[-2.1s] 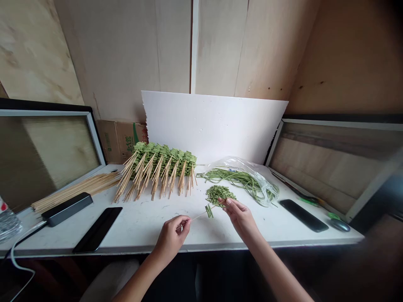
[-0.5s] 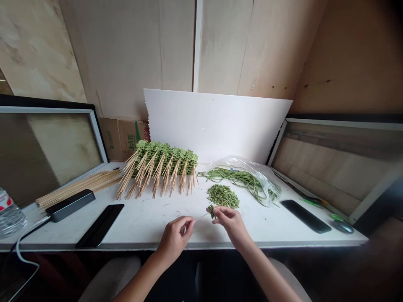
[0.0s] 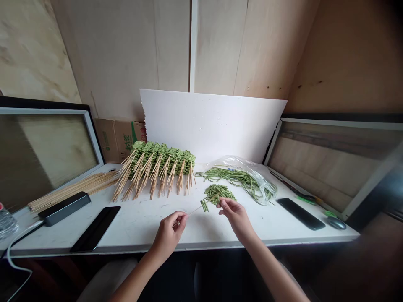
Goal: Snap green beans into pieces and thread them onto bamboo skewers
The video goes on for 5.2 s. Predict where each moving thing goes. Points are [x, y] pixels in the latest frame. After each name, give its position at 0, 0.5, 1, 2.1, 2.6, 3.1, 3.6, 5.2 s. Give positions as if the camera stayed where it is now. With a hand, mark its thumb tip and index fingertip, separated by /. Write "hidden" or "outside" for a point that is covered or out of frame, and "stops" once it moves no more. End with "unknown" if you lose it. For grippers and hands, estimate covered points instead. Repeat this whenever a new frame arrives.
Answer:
bamboo skewer with bean pieces: [200, 207] [202, 209] [203, 210] [203, 212] [202, 212] [202, 213] [204, 213] [184, 210]
short green bean piece: hidden [230, 198] [226, 199] [224, 200] [223, 201] [220, 202] [213, 211] [189, 209]
left hand: [187, 218]/[188, 221] [189, 219]/[189, 224] [189, 220]/[190, 223] [189, 220]/[190, 224] [187, 220]/[189, 224] [185, 221]/[187, 224] [188, 222]/[190, 224] [170, 214]/[170, 219]
right hand: [221, 202]/[217, 201] [233, 195]/[230, 197] [229, 197]/[227, 194] [227, 198]/[223, 197] [225, 201]/[224, 199] [223, 202]/[221, 202] [213, 210]/[212, 211] [240, 166]/[238, 168]

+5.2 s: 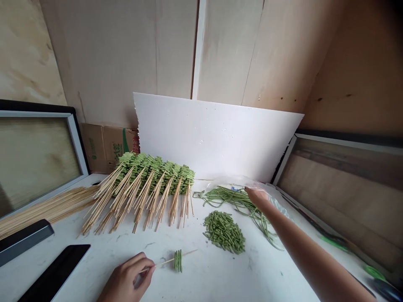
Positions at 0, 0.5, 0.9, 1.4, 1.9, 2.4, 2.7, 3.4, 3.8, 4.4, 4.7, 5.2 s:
bamboo skewer with bean pieces: [174, 260] [173, 258] [169, 257] [154, 267] stops
long green bean: [246, 189] [247, 183] [257, 146] [232, 154] [176, 250] [163, 265] [128, 286] [123, 299] outside outside outside outside
short green bean piece: [181, 260] [180, 258] [177, 257] [165, 263] hidden hidden hidden hidden hidden hidden hidden hidden
left hand: [153, 266]/[152, 275] [153, 266]/[154, 273] [149, 263]/[151, 270] [141, 256]/[145, 246] [142, 270]/[155, 277] [113, 252]/[129, 248] [161, 281]/[169, 253] [166, 291]/[170, 290] outside outside outside outside
right hand: [248, 190]/[245, 192] [249, 185]/[248, 187] [262, 150]/[261, 150] [237, 157]/[235, 156] [180, 262]/[176, 242] [216, 278]/[203, 273] [186, 295]/[176, 279] outside/[202, 294] outside outside outside outside

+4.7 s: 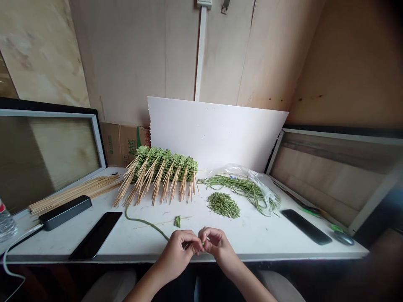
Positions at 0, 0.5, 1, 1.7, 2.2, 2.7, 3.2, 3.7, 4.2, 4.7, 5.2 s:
left hand: [204, 240]/[202, 253] [202, 237]/[200, 251] [198, 231]/[204, 232] [197, 233]/[198, 232] [198, 238]/[198, 253] [193, 229]/[199, 225] [195, 233]/[193, 229] [196, 234]/[197, 235] [195, 246]/[196, 259] [194, 230]/[197, 234] [194, 232]/[195, 225]
right hand: [201, 242]/[203, 244] [202, 239]/[204, 244] [209, 223]/[209, 224] [203, 233]/[199, 232] [201, 240]/[201, 247] [215, 218]/[214, 222] [211, 223]/[207, 224] [202, 237]/[200, 233] [200, 246]/[201, 250] [211, 219]/[208, 222] [214, 220]/[210, 221]

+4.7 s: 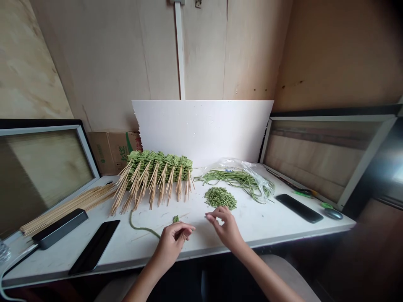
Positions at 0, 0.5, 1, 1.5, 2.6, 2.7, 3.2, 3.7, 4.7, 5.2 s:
long green bean: [155, 233] [157, 237] [158, 235] [159, 235] [159, 235] [159, 236] [162, 234] [160, 238] stops
left hand: [191, 227]/[195, 231] [192, 229]/[193, 222] [193, 230]/[195, 231] [193, 235]/[196, 247] [190, 228]/[192, 223] [192, 230]/[192, 223] [192, 230]/[195, 230] [193, 236]/[198, 245] [193, 233]/[195, 224] [193, 235]/[199, 242]
right hand: [208, 214]/[205, 217] [210, 215]/[208, 216] [200, 230]/[197, 227] [198, 237]/[198, 243] [217, 211]/[210, 209] [210, 216]/[205, 211] [198, 231]/[197, 228] [198, 233]/[198, 240] [197, 233]/[195, 232] [197, 233]/[198, 238]

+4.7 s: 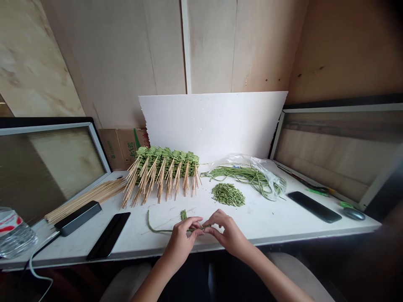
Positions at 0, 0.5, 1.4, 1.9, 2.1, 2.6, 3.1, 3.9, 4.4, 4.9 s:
long green bean: [172, 231] [171, 233] [173, 235] [170, 239] [169, 239] [174, 235] [175, 234] [171, 243] [171, 244] [164, 244]
left hand: [201, 228]/[203, 219] [201, 230]/[208, 237] [205, 229]/[207, 242] [200, 222]/[203, 234] [197, 220]/[206, 222] [197, 222]/[201, 217] [202, 226]/[204, 224] [199, 231]/[205, 240] [206, 234]/[206, 249] [194, 220]/[203, 222]
right hand: [205, 228]/[203, 227] [205, 228]/[207, 233] [207, 227]/[210, 234] [217, 213]/[216, 218] [222, 207]/[221, 206] [222, 208]/[219, 213] [208, 222]/[207, 224] [205, 230]/[206, 234] [206, 232]/[208, 239] [222, 206]/[220, 205]

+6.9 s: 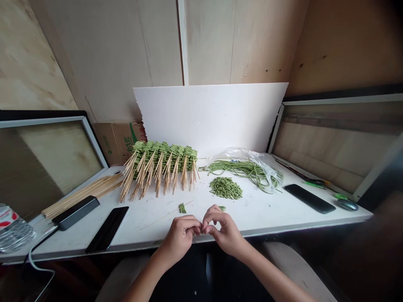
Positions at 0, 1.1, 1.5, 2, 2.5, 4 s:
long green bean: [195, 231] [195, 220] [197, 220] [197, 227] [187, 218] [200, 231]
left hand: [197, 227]/[203, 237] [196, 220]/[200, 211] [197, 218]/[200, 218] [197, 225]/[202, 235] [192, 212]/[198, 213] [201, 227]/[205, 237]
right hand: [201, 226]/[204, 232] [206, 219]/[203, 213] [204, 219]/[203, 217] [202, 224]/[203, 232] [222, 201]/[220, 202] [204, 224]/[206, 233]

